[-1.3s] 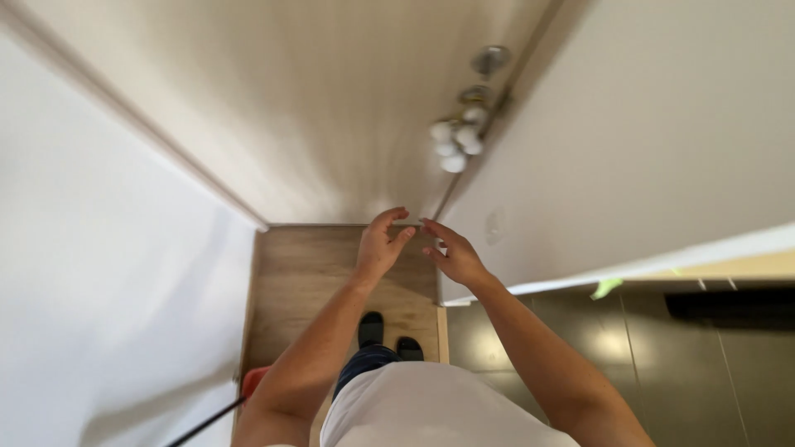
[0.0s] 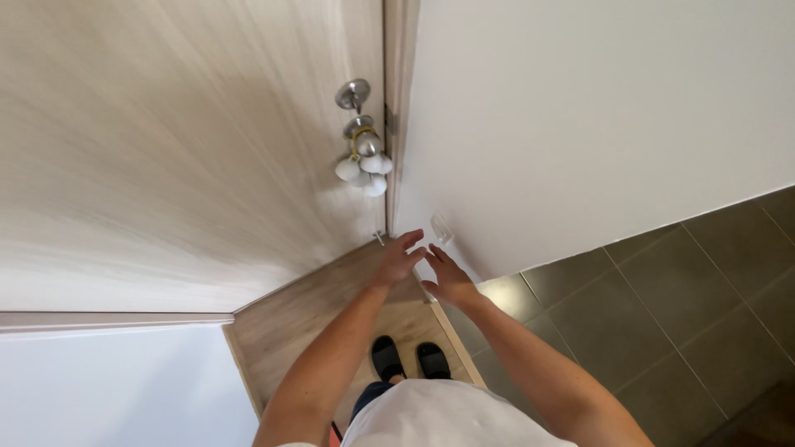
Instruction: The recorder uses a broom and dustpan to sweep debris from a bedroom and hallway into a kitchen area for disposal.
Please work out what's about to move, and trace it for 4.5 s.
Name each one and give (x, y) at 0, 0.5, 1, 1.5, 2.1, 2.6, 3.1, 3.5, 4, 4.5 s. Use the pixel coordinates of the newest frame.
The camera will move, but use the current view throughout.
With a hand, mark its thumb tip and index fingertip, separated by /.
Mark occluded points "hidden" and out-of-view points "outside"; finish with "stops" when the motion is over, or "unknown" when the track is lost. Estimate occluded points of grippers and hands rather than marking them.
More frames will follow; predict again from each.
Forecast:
pink broom with black grip: hidden hidden hidden hidden (136, 301) (136, 301) (136, 301) (149, 304) (62, 428) outside
left hand: (425, 248)/(421, 230) (416, 252)/(413, 237) (415, 263)/(415, 246) (447, 275)/(449, 254) (362, 307)/(360, 286) (177, 366)/(175, 344) (112, 358)/(109, 341) (114, 338)/(95, 323) (60, 388)/(70, 414) outside
right hand: (422, 284)/(425, 249) (451, 267)/(449, 245) (443, 290)/(435, 255) (483, 278)/(485, 246) (415, 297)/(412, 269) (228, 330)/(216, 305) (161, 310)/(162, 266) (160, 321)/(167, 321) (135, 417)/(125, 421) outside

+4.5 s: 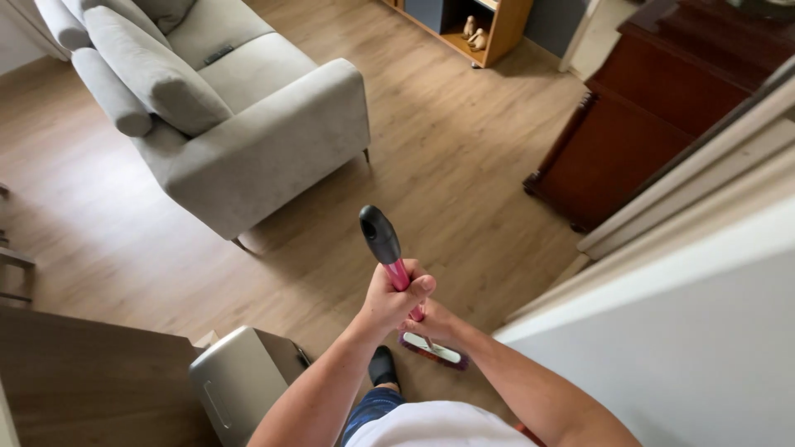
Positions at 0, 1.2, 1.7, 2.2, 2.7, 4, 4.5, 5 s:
pink broom with black grip: (406, 292) (440, 41) outside outside outside outside outside outside
left hand: (433, 278)/(420, 293) (462, 24)/(448, 30) outside outside outside outside outside outside
right hand: (397, 325)/(397, 309) (434, 96)/(438, 91) (474, 20)/(480, 19) outside outside outside outside outside

